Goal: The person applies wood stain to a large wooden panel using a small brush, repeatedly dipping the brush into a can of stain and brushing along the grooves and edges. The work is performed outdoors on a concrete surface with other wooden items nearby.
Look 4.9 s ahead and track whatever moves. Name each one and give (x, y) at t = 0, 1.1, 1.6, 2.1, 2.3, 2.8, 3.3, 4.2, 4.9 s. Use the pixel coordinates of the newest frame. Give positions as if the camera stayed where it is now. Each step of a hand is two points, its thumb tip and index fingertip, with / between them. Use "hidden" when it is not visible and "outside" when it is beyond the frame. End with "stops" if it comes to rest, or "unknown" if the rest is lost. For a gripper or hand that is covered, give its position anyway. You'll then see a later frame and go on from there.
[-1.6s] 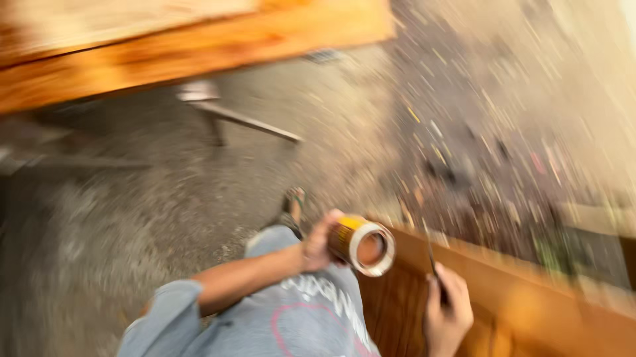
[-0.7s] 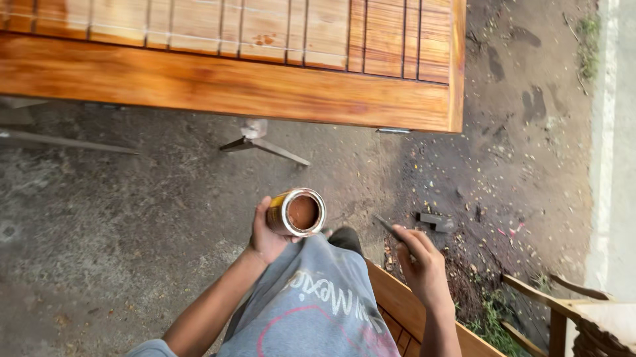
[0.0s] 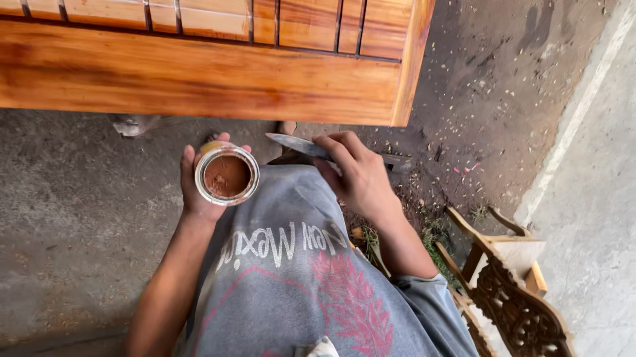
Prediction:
small yellow-labelled tin can: (226, 172) (72, 153) outside outside outside outside outside outside outside
small dark-handled knife: (310, 149) outside outside outside outside outside outside outside outside
left hand: (185, 152)/(226, 143) (17, 162)/(42, 133) outside outside outside outside outside outside outside
right hand: (316, 167)/(317, 141) outside outside outside outside outside outside outside outside

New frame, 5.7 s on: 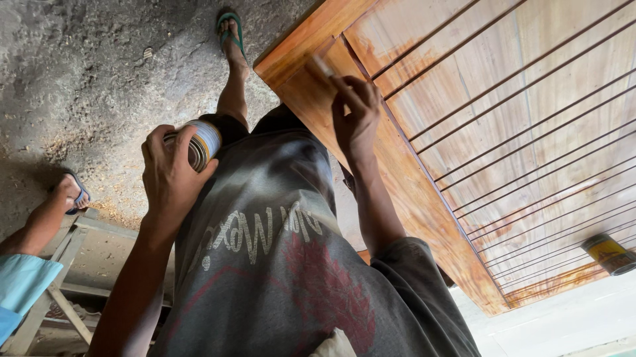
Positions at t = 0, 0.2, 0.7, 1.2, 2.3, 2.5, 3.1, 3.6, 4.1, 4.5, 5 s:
small yellow-labelled tin can: (196, 144) (195, 144) (190, 155) (231, 165) (304, 191) (343, 176) (367, 147) (366, 148) (368, 148) (371, 145) (372, 142)
small dark-handled knife: (330, 75) (336, 64) (356, 56) (316, 128) (386, 190) (385, 195) (348, 186) (362, 211) (361, 201) (399, 158) (396, 153)
round metal can lid: (187, 153) (186, 153) (178, 163) (216, 169) (286, 193) (328, 176) (355, 151) stops
left hand: (214, 166)/(193, 128) (212, 166)/(193, 128) (206, 174)/(182, 142) (237, 181)/(224, 150) (295, 203)/(307, 177) (327, 188)/(357, 165) (342, 162)/(378, 156) (337, 163)/(379, 158) (339, 162)/(379, 157) (344, 163)/(384, 157) (351, 157)/(384, 155)
right hand: (343, 88)/(336, 72) (344, 88)/(339, 69) (348, 86)/(346, 68) (318, 139)/(314, 126) (387, 200)/(390, 194) (382, 203)/(389, 197) (336, 185)/(350, 184) (354, 220)/(365, 216) (356, 210)/(366, 205) (384, 172)/(400, 166) (378, 166)/(396, 159)

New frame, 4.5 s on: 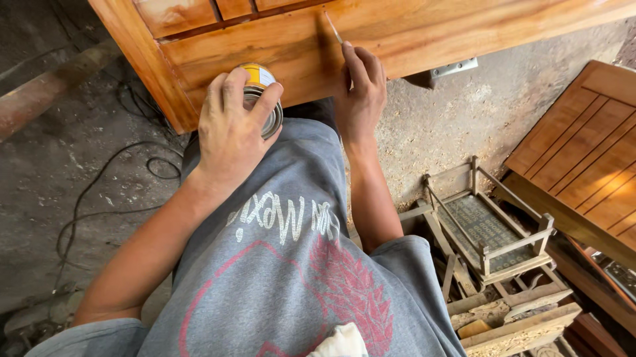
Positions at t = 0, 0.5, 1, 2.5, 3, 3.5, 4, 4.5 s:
small dark-handled knife: (338, 36) (336, 32) (333, 30) (418, 15) (415, 10) (419, 11) (432, 20) (425, 14)
right hand: (346, 67)/(347, 43) (341, 64)/(341, 39) (340, 63)/(338, 36) (419, 41)/(423, 21) (417, 38)/(419, 17) (420, 37)/(422, 18) (434, 37)/(435, 17) (426, 35)/(424, 15)

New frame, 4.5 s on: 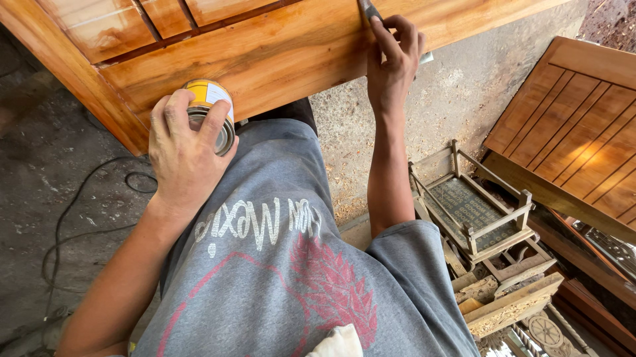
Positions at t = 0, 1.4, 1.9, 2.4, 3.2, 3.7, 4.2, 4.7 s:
small dark-handled knife: (371, 14) (364, 12) (364, 15) (359, 17) (386, 10) (380, 11) (382, 12) (394, 10)
right hand: (375, 34)/(369, 15) (374, 43)/(370, 21) (377, 45)/(370, 19) (370, 45)/(367, 22) (387, 38)/(387, 14) (382, 40)/(384, 13) (384, 41)/(386, 13) (391, 38)/(392, 10)

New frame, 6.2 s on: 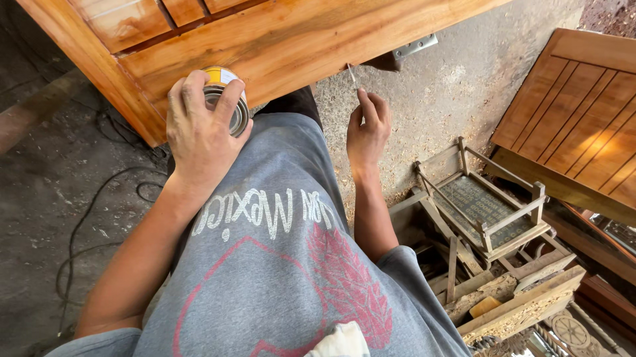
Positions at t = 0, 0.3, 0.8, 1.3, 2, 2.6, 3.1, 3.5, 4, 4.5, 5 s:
small yellow-labelled tin can: (222, 97) (219, 98) (215, 102) (213, 102) (213, 101) (215, 99) (221, 97) (255, 89) (307, 59) stops
small dark-handled knife: (356, 84) (354, 91) (314, 66) (258, 31) (255, 32) (287, 25) (407, 41) (457, 14) outside outside outside
round metal can lid: (222, 111) (220, 111) (219, 114) (218, 114) (219, 113) (218, 112) (219, 111) (247, 100) (300, 71) stops
left hand: (247, 122)/(239, 86) (246, 122)/(238, 82) (245, 122)/(236, 83) (240, 117)/(232, 82) (241, 118)/(234, 81) (243, 118)/(236, 82) (248, 123)/(238, 83) (277, 113)/(261, 74) (320, 83)/(313, 50) (322, 81)/(320, 42) (317, 84)/(315, 44)
right hand: (361, 106)/(361, 90) (358, 107)/(357, 93) (325, 84)/(320, 66) (280, 59)/(268, 38) (279, 61)/(263, 39) (302, 56)/(295, 32) (408, 67)/(413, 46) (458, 39)/(464, 15) outside outside outside

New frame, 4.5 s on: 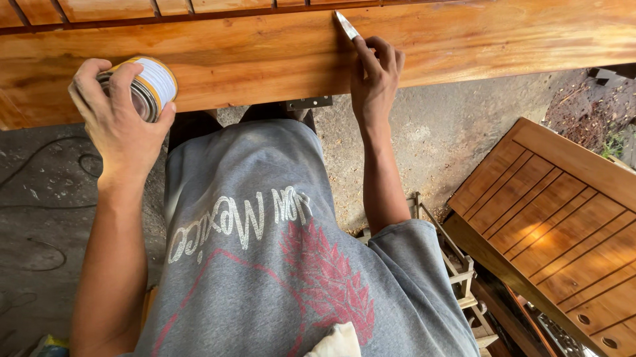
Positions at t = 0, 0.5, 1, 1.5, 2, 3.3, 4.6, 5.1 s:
small yellow-labelled tin can: (142, 89) (143, 89) (147, 87) (147, 88) (147, 89) (102, 158) (110, 165) (205, 174)
small dark-handled knife: (351, 32) (350, 29) (376, 29) (377, 30) (377, 27) (235, 125) (246, 128) (340, 162)
round metal can lid: (128, 98) (129, 99) (131, 97) (131, 97) (131, 99) (92, 169) (96, 174) (188, 180)
left hand: (165, 111)/(136, 76) (163, 113)/(136, 76) (165, 110)/(137, 73) (164, 111)/(137, 79) (165, 111)/(138, 79) (134, 178)/(100, 148) (137, 185)/(108, 159) (223, 185)/(186, 161)
right hand: (361, 57)/(358, 37) (360, 55)/(357, 37) (383, 54)/(383, 36) (379, 56)/(382, 39) (385, 55)/(384, 36) (244, 141)/(241, 128) (248, 143)/(252, 132) (337, 173)/(343, 162)

